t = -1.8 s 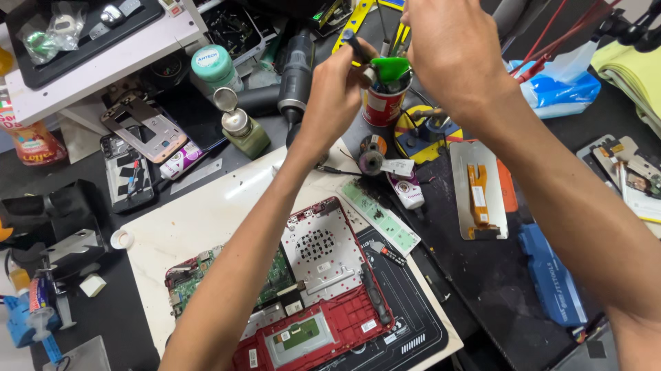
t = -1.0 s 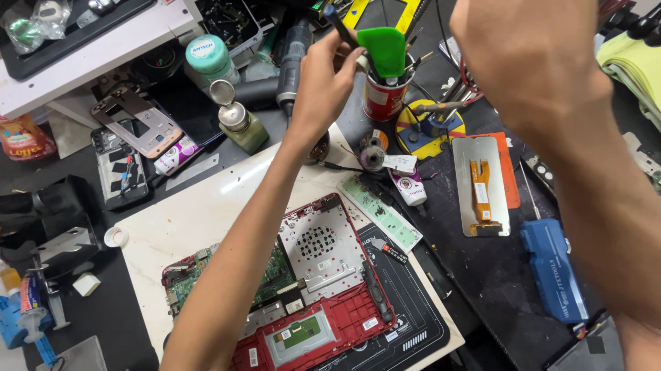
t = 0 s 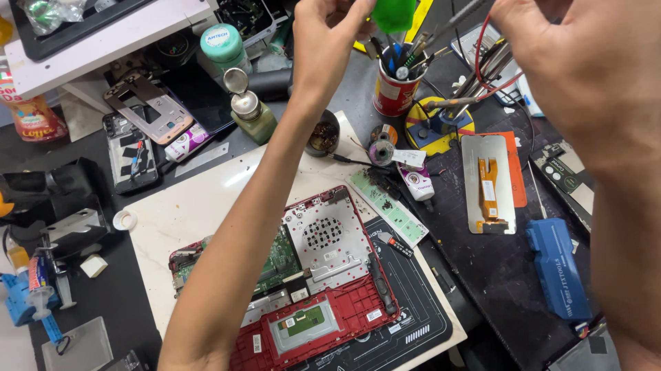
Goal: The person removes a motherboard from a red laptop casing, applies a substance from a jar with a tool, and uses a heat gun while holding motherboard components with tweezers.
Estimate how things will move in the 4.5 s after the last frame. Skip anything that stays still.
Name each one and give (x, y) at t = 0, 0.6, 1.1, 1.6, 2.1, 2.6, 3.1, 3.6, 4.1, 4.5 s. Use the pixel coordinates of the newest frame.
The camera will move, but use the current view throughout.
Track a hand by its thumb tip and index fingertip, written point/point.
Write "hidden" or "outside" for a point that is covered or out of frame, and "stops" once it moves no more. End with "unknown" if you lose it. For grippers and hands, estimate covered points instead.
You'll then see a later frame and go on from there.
green plastic pry card: (393, 13) (386, 1) (283, 26) (196, 46) (187, 61) (243, 73) (298, 108) (336, 98) (370, 186) (408, 162)
black screwdriver with blue cap: (374, 39) (317, 45) (249, 53) (162, 68) (157, 88) (207, 102) (247, 119) (269, 124) (296, 129) (384, 141)
long metal tweezers: (460, 19) (438, 152) (411, 153) (379, 70) (398, 103) (447, 107) hidden hidden hidden hidden
left hand: outside/(372, 4) outside (247, 44)/(255, 32) (153, 63)/(170, 49) (149, 81)/(161, 70) (211, 95)/(218, 86) (262, 117)/(271, 107) (274, 119)/(285, 106) (299, 139)/(313, 115) (347, 189)/(357, 155)
right hand: (501, 0)/(508, 17) (400, 81)/(378, 93) (403, 54)/(374, 67) (401, 65)/(403, 76) (408, 106)/(395, 90) (422, 35)/(436, 30) (414, 31)/(430, 9) (365, 123)/(376, 113) (367, 163)/(351, 157) (403, 129)/(390, 125)

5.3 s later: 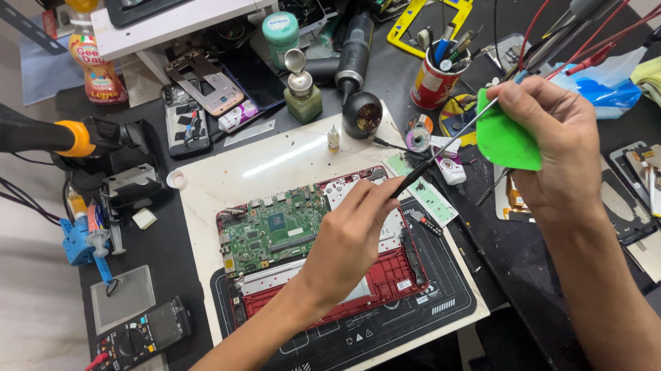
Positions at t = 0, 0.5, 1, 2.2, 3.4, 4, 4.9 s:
green plastic pry card: (506, 136) (527, 31) (460, 35) (445, 53) hidden hidden hidden
black screwdriver with blue cap: (454, 139) (487, 26) (443, 30) hidden hidden hidden hidden
long metal tweezers: (496, 183) hidden hidden hidden (460, 245) (495, 286) (457, 298)
black wired laptop speaker: (412, 257) (412, 257) (412, 257) (412, 257) (412, 257) (412, 257) (393, 249)
left hand: (397, 205)/(401, 178) (392, 199)/(379, 166) (381, 202)/(372, 180) (381, 211)/(374, 195) (363, 271)/(356, 254) (425, 296)/(416, 219) (392, 238)/(404, 229)
right hand: (509, 91)/(499, 104) outside/(574, 31) (462, 5)/outside (473, 45)/(468, 34) (472, 269)/(454, 234) (468, 276)/(462, 259) (430, 287)/(446, 277)

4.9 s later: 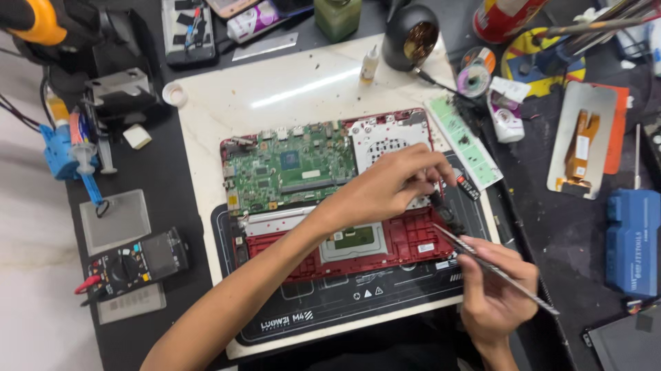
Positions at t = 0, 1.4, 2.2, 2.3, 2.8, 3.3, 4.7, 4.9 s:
long metal tweezers: (494, 269) (450, 252) (462, 250) (463, 251) (450, 260) (446, 229) (431, 240) (432, 240)
black wired laptop speaker: (444, 210) (430, 202) (434, 203) (430, 201) (421, 191) (410, 184) (367, 186) (364, 187)
left hand: (432, 191)/(449, 184) (426, 179)/(439, 174) (424, 178)/(440, 171) (423, 178)/(440, 172) (413, 167)/(432, 160) (407, 150)/(421, 145) (379, 144)/(401, 133) (378, 144)/(400, 132)
right hand: (463, 252)/(487, 245) (426, 239)/(435, 230) (436, 235)/(449, 225) (437, 237)/(449, 227) (429, 246)/(440, 235) (429, 230)/(433, 214) (412, 239)/(417, 224) (410, 239)/(414, 223)

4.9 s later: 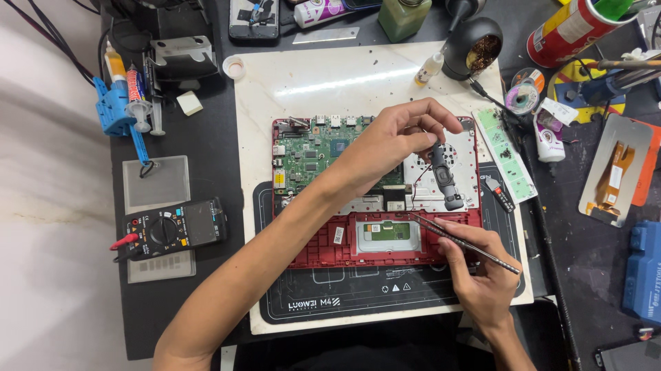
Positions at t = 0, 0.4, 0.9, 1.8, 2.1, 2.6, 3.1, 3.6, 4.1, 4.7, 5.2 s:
long metal tweezers: (467, 244) (465, 245) (462, 235) (422, 232) (418, 226) (406, 222) (406, 215) (411, 210) (368, 252) (356, 253) (347, 261)
black wired laptop speaker: (443, 175) (441, 176) (428, 153) (331, 161) (310, 159) (290, 156) (272, 147) (265, 140) (260, 136) (260, 140) (256, 139)
left hand: (432, 143)/(457, 134) (431, 143)/(455, 134) (419, 121)/(437, 112) (316, 129)/(328, 124) (295, 128)/(305, 123) (275, 125)/(284, 118) (258, 119)/(267, 111) (249, 118)/(256, 106) (244, 113)/(250, 100) stops
right hand: (445, 241)/(450, 226) (446, 240)/(449, 229) (443, 234)/(449, 222) (404, 234)/(409, 221) (398, 228)/(402, 217) (388, 224)/(389, 214) (388, 222)/(388, 213) (394, 212)/(395, 203) (354, 250)/(351, 236) (346, 247)/(339, 236) (335, 252)/(325, 245)

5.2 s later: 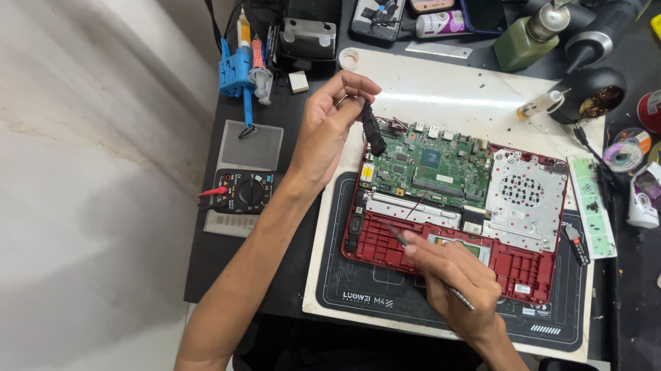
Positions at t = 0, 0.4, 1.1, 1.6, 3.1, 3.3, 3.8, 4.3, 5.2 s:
long metal tweezers: (431, 267) (438, 259) (500, 263) (602, 286) hidden hidden hidden (605, 297) (589, 294)
red laptop casing with motherboard: (456, 213) (456, 213) (456, 213) (456, 213) (456, 213) (456, 213) (456, 213) (464, 223) (459, 263)
black wired laptop speaker: (372, 130) (373, 130) (384, 134) (400, 190) outside outside hidden hidden hidden
black wired laptop speaker: (355, 229) (355, 229) (376, 218) (415, 219) outside outside hidden hidden hidden
left hand: (365, 104)/(376, 94) (364, 105)/(377, 93) (371, 109)/(384, 100) (419, 146)/(432, 150) outside outside (607, 342)/(614, 327) (387, 155)/(384, 125) (380, 169)/(372, 173)
right hand: (416, 256)/(413, 246) (420, 251)/(422, 238) (478, 250)/(487, 239) (567, 261)/(589, 255) outside outside outside (571, 302)/(595, 289) (556, 299)/(571, 305)

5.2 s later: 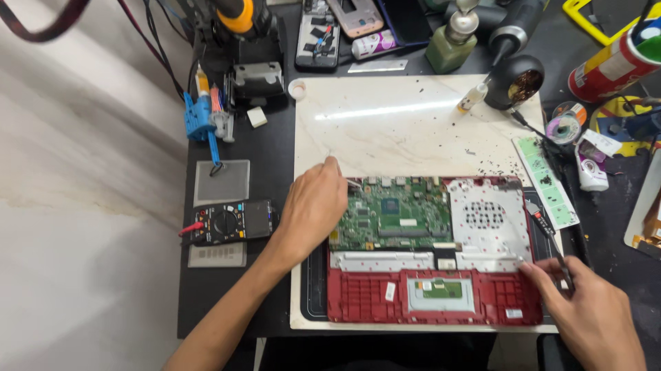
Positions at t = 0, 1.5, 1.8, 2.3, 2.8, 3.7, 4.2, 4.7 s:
long metal tweezers: (560, 260) (421, 192) (413, 197) (406, 199) (497, 161) (511, 213) (515, 204) (518, 191)
left hand: (338, 175)/(333, 180) (353, 194)/(357, 186) (355, 192)/(357, 185) (349, 193)/(347, 189) (353, 194)/(356, 185) (422, 197)/(424, 185) (452, 192)/(451, 178) (457, 180)/(449, 179)
right hand: (530, 270)/(548, 274) (409, 203)/(413, 187) (405, 204)/(403, 192) (398, 205)/(395, 196) (478, 169)/(488, 154) (499, 220)/(502, 205) (507, 206)/(505, 199) (503, 198)/(513, 185)

